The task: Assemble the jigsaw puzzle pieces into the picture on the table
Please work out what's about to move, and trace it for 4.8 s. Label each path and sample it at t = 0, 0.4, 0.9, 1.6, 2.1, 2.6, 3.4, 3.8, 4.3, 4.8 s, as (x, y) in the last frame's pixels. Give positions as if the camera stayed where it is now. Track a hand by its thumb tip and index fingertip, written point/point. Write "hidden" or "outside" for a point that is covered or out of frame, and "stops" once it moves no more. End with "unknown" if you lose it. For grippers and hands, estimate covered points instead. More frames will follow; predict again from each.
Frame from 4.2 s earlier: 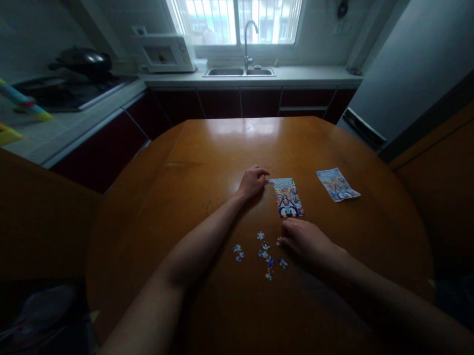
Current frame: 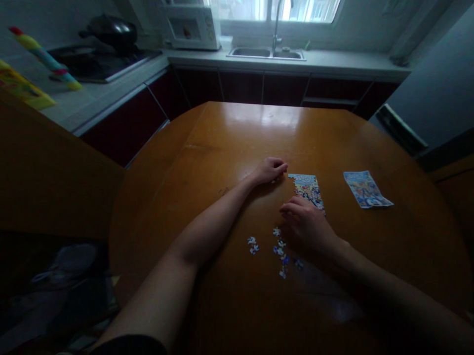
light blue puzzle piece: (278, 250) hidden hidden (289, 175) stops
left hand: (287, 166)/(284, 173) (287, 166)/(284, 174) (286, 166)/(284, 174) (288, 177)/(287, 176) (289, 180)/(289, 176) (289, 178)/(289, 179) (285, 175)/(290, 177) stops
right hand: (283, 216)/(277, 221) (280, 248)/(278, 250) (279, 253)/(274, 253) (291, 176)/(287, 178) (297, 174)/(293, 176) (298, 178)/(290, 181) (298, 177)/(291, 179) (297, 177)/(291, 181) (296, 178)/(291, 181) (282, 222)/(278, 230)

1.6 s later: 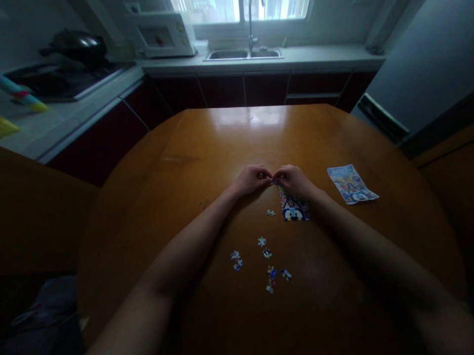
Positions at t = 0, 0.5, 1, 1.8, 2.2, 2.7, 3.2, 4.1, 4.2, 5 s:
pale blue knobbed puzzle piece: (261, 242) (261, 242) (261, 242) (261, 242) (261, 242) (261, 242) (261, 242) (280, 180) (286, 178) (275, 185)
right hand: (276, 179)/(272, 182) (281, 177)/(277, 179) (283, 180)/(275, 184) (283, 180)/(276, 182) (282, 180)/(276, 184) (281, 180)/(276, 184) (267, 233)/(262, 242) (281, 180)/(278, 180) (286, 175)/(283, 173) (276, 186)/(275, 187)

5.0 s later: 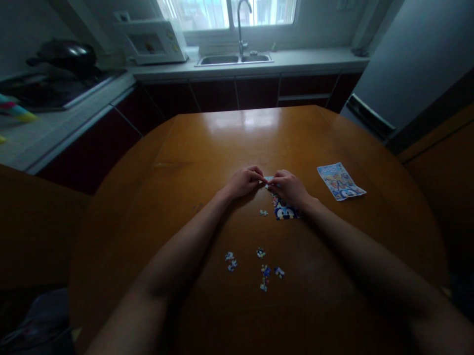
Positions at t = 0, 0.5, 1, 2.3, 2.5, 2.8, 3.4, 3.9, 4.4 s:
pale multicolored puzzle piece: (264, 212) (264, 212) (264, 212) (264, 212) (261, 215) (243, 202) (257, 191) (269, 183) (270, 188)
left hand: (263, 182)/(267, 183) (265, 183)/(268, 184) (265, 184)/(268, 184) (266, 186)/(267, 187) (266, 186)/(268, 187) (266, 186)/(268, 186) (257, 170)/(260, 171) (264, 181)/(267, 180) (270, 190)/(268, 189)
right hand: (268, 187)/(268, 188) (272, 190)/(269, 191) (275, 188)/(268, 189) (264, 216)/(266, 213) (265, 212)/(265, 214) (265, 210)/(263, 214) (241, 202)/(239, 200) (272, 181)/(268, 181) (273, 186)/(270, 187)

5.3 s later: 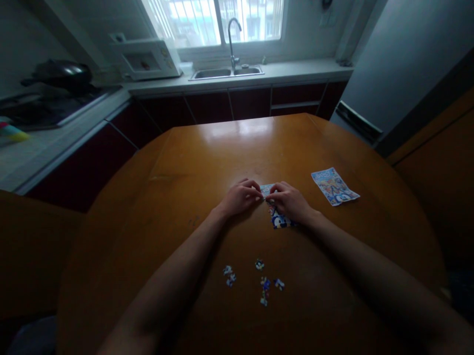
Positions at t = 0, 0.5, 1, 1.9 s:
right hand: (272, 200)/(265, 202) (272, 199)/(265, 200) (277, 200)/(269, 198) (267, 261)/(263, 264)

